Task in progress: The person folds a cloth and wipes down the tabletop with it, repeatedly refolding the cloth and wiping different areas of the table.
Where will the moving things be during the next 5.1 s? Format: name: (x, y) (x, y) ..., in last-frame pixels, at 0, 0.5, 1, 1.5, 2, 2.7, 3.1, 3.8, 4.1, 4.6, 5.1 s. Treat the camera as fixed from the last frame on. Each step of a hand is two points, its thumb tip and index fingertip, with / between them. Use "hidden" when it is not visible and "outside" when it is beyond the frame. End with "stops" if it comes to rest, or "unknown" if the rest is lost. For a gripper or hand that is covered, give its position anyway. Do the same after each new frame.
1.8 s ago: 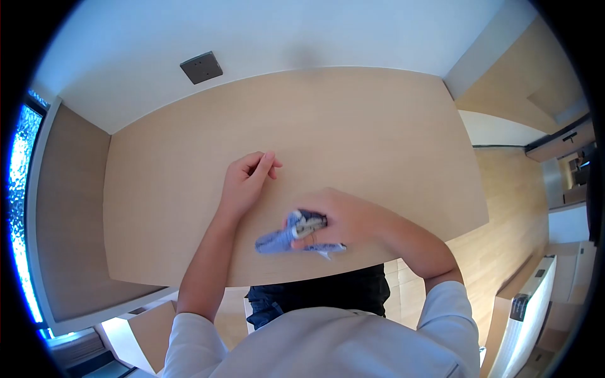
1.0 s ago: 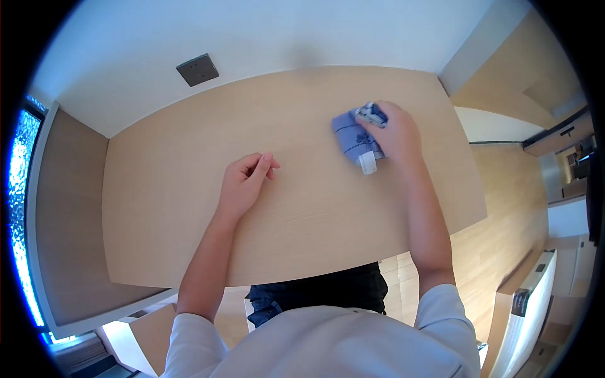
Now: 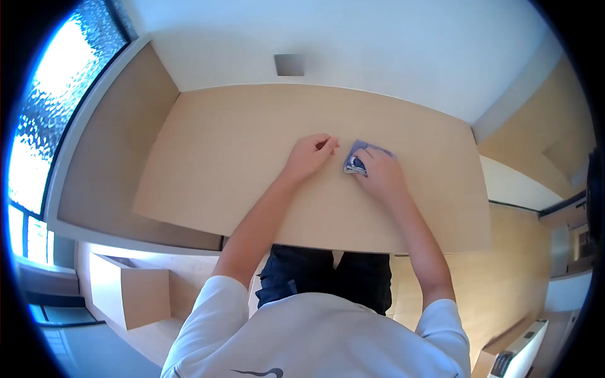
blue patterned cloth: (363, 158) (346, 232) (377, 154) (369, 152) (386, 151) (384, 150) (404, 147) (374, 151) (372, 153) (375, 155) (366, 146)
left hand: (335, 140)/(336, 148) (344, 156)/(343, 160) (373, 139)/(373, 132) (361, 138)/(357, 132) (362, 140)/(360, 130) (361, 144)/(358, 137) (366, 149)/(369, 147) (373, 169)/(367, 148) (374, 163)/(368, 149) (359, 148)/(361, 146) (332, 122)/(334, 120)
right hand: (355, 173)/(358, 158) (341, 239)/(342, 222) (384, 131)/(386, 128) (386, 139)/(378, 134) (404, 137)/(398, 134) (403, 143)/(395, 135) (409, 139)/(406, 133) (386, 152)/(375, 139) (401, 142)/(391, 137) (392, 149)/(389, 139) (409, 142)/(406, 135)

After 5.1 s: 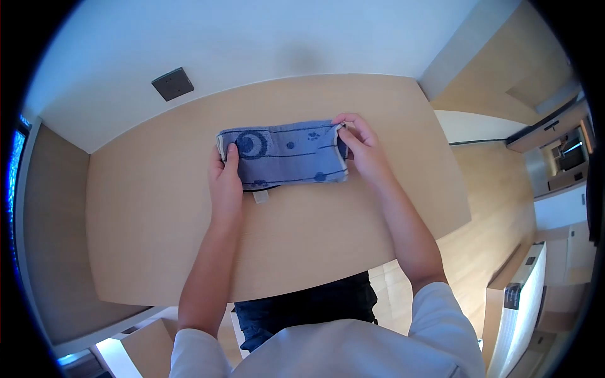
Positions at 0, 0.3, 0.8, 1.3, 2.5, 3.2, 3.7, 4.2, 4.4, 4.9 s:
blue patterned cloth: (283, 155) (282, 156) (285, 156) (288, 157) (296, 164) (298, 163) (283, 168) (306, 204) (331, 197) (328, 207)
left hand: (230, 143)/(235, 136) (228, 143)/(222, 130) (243, 152)/(231, 132) (252, 148)/(246, 137) (249, 158)/(239, 139) (264, 160)/(256, 149) (261, 167)/(258, 144) (278, 178)/(278, 157) (303, 184)/(309, 176) (285, 185)/(335, 188)
right hand: (339, 130)/(333, 122) (345, 130)/(336, 129) (331, 137)/(327, 120) (322, 144)/(319, 123) (341, 138)/(349, 121) (335, 140)/(341, 125) (308, 179)/(298, 163) (329, 207)/(314, 181) (356, 186)/(349, 157) (363, 197)/(369, 184)

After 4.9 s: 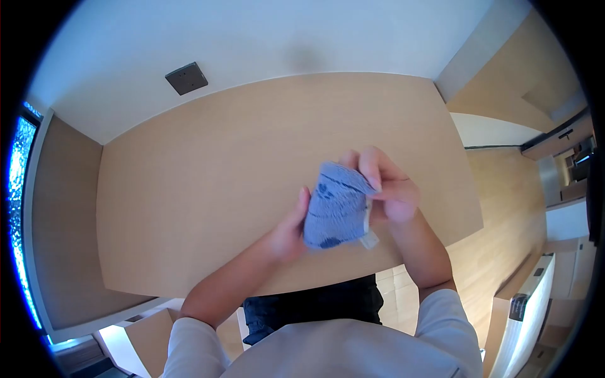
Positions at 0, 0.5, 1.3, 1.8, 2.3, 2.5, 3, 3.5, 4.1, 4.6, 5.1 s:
blue patterned cloth: (337, 207) (303, 162) (303, 167) (323, 165) (328, 151) (304, 179) (306, 266) (463, 222) (458, 151) (429, 99) (410, 105)
left hand: (295, 183)/(346, 188) (281, 158)/(294, 150) (288, 158)/(279, 130) (275, 149)/(275, 128) (265, 145)/(271, 140) (267, 145)/(272, 140) (278, 148)/(283, 146) (282, 150)/(286, 146) (305, 179)/(303, 152) stops
right hand: (373, 199)/(379, 186) (329, 151)/(333, 121) (325, 152)/(326, 132) (329, 151)/(334, 136) (325, 173)/(322, 153) (304, 209)/(297, 188) (316, 294)/(287, 281) (446, 233)/(459, 211) (444, 156)/(455, 137) (410, 97)/(422, 85) (393, 111)/(400, 92)

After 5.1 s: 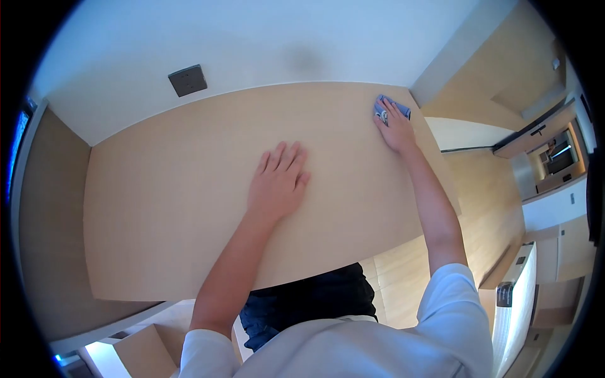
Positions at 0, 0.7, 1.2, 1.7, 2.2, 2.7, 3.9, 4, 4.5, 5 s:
blue patterned cloth: (389, 111) (364, 187) (365, 204) (335, 175) (329, 142) (327, 141) (306, 160) (309, 156) (333, 137) (336, 140)
left hand: (305, 174)/(301, 150) (322, 206)/(329, 172) (343, 202)/(349, 187) (307, 181)/(307, 177) (309, 185)/(307, 161) (306, 172)/(298, 144) (303, 155)/(288, 146) (301, 154)/(285, 141) (293, 154)/(284, 139) (291, 156)/(287, 144)
right hand: (374, 117)/(380, 100) (359, 210)/(354, 181) (368, 176)/(368, 161) (325, 193)/(330, 156) (318, 150)/(324, 123) (320, 159)/(324, 129) (317, 151)/(313, 139) (322, 143)/(316, 133) (345, 125)/(345, 115) (324, 159)/(319, 144)

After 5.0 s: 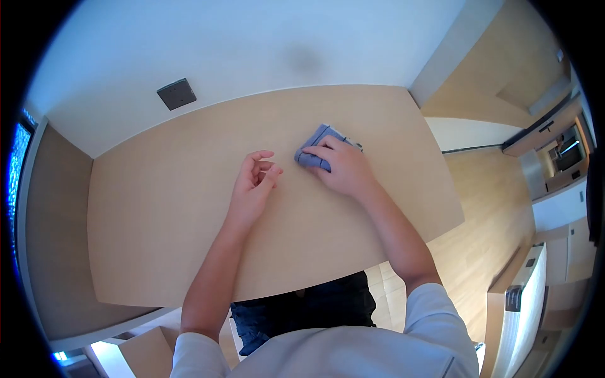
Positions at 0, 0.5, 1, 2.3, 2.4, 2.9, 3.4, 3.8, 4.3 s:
blue patterned cloth: (323, 148) (303, 188) (310, 152) (287, 241) (287, 239) (324, 134) (334, 102) (281, 141) (231, 300)
left hand: (275, 167)/(272, 154) (287, 181)/(291, 165) (268, 158)/(273, 149) unknown
right hand: (311, 168)/(306, 153) (300, 187)/(291, 165) (316, 139)/(321, 125) (275, 242)/(268, 214) (274, 240)/(272, 212) (316, 129)/(334, 117) (340, 105)/(338, 93) (266, 154)/(265, 139) (243, 297)/(222, 280)

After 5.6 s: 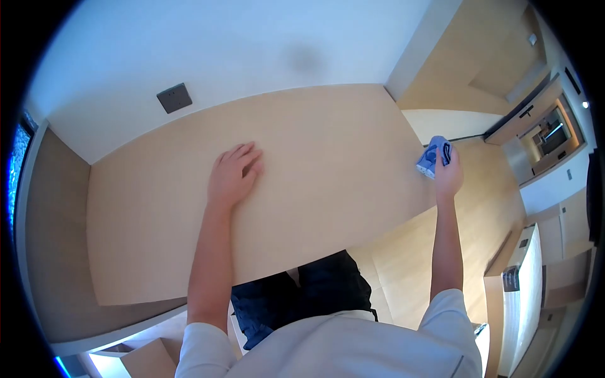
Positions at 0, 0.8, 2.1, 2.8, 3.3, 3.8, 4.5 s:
blue patterned cloth: (434, 158) (301, 202) (435, 189) (402, 123) (385, 94) (375, 91) (363, 114)
left hand: (258, 164)/(256, 151) (266, 162)/(262, 154) (290, 189)/(291, 165) (311, 192)/(310, 165) stops
right hand: (436, 150)/(446, 145) (302, 222)/(300, 200) (428, 190)/(438, 178) (400, 119)/(404, 112) (383, 96)/(389, 95) (369, 92)/(374, 90) (354, 120)/(354, 111)

